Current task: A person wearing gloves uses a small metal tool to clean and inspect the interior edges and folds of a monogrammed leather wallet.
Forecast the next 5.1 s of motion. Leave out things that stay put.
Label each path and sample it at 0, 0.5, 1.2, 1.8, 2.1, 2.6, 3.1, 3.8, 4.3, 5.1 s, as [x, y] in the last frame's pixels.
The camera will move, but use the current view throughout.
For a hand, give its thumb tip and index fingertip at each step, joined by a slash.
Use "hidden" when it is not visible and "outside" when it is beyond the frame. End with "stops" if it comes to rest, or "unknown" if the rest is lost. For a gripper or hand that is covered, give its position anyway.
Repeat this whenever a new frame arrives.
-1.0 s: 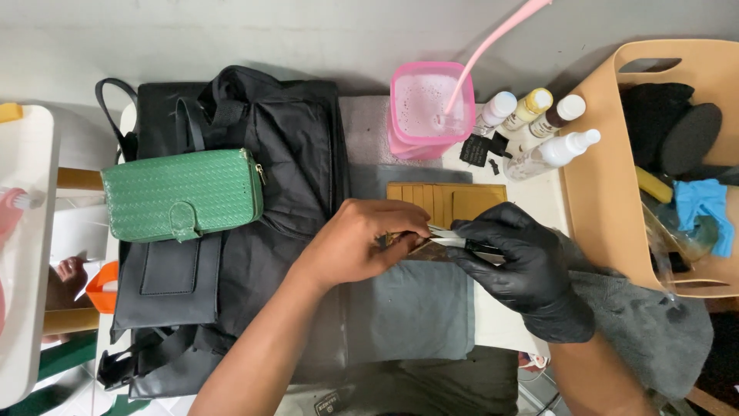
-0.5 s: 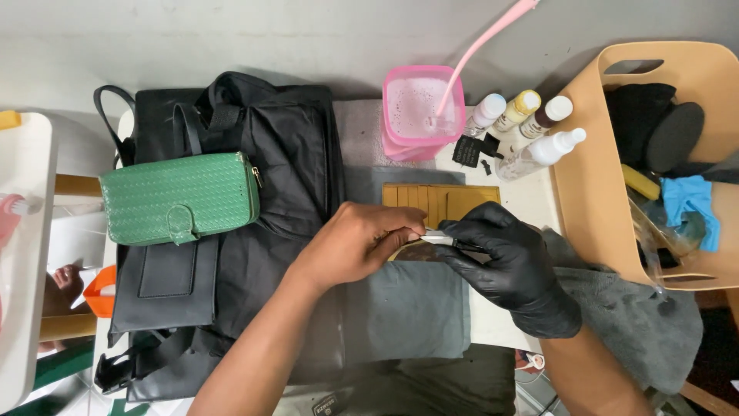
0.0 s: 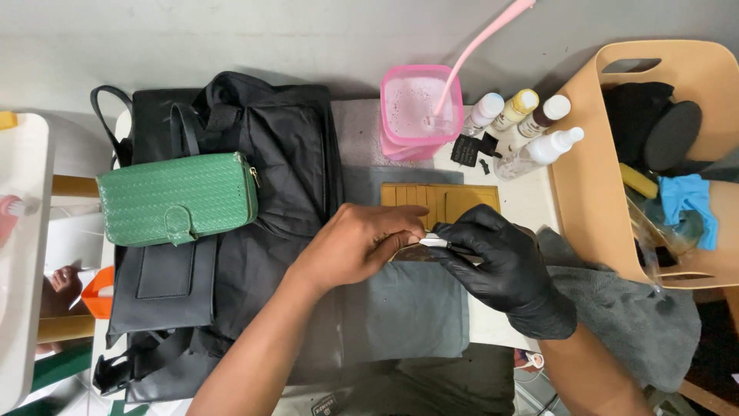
brown monogrammed wallet with tan trim: [436, 222] [439, 222] [447, 226] [448, 236] [449, 240] [431, 254] [417, 235] [446, 217] [413, 236] [416, 229]
small metal thread snips: [445, 243] [443, 242] [475, 213] [472, 191] [470, 185] [700, 159] hidden hidden hidden hidden
left hand: [416, 235]/[427, 235] [419, 235]/[425, 237] [401, 208]/[408, 179] [421, 283]/[428, 232] [408, 275]/[423, 252] [393, 214]/[384, 232] [373, 177]/[388, 185] [358, 252]/[383, 163] [398, 218]/[407, 194] [413, 254]/[407, 170]
right hand: [438, 244]/[439, 233] [441, 243]/[439, 241] [476, 228]/[480, 197] [469, 201]/[469, 180] [466, 196]/[461, 166] [680, 189]/[676, 162] [666, 199]/[677, 187] [461, 212]/[466, 190] [412, 248]/[428, 197] [407, 234]/[429, 182]

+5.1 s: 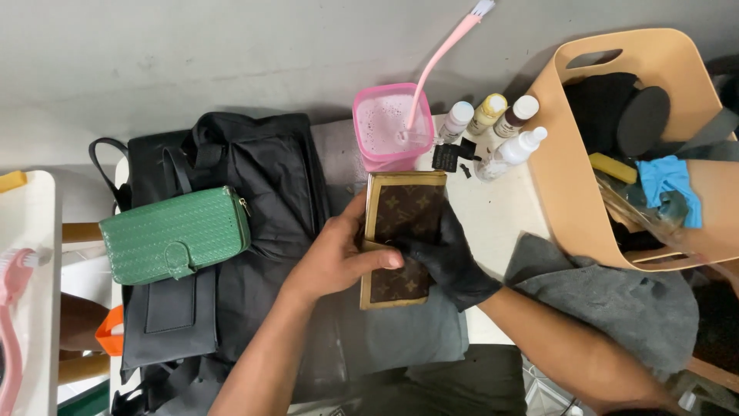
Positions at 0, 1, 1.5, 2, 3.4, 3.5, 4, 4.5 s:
brown monogrammed wallet with tan trim: [401, 237] [400, 237] [373, 233] [354, 245] [368, 219] [358, 219] [367, 233] [372, 234]
left hand: [397, 262]/[384, 183] [397, 258]/[381, 181] [361, 211]/[345, 180] [303, 236]/[333, 159] [335, 221]/[302, 149] [348, 211]/[297, 146] [371, 218]/[346, 167] [376, 220]/[347, 170]
right hand: [394, 243]/[411, 191] [401, 230]/[415, 187] [390, 247]/[393, 198] [392, 282]/[384, 206] [415, 271]/[411, 232] [417, 261]/[419, 233] [411, 227]/[406, 230] [408, 222]/[403, 230]

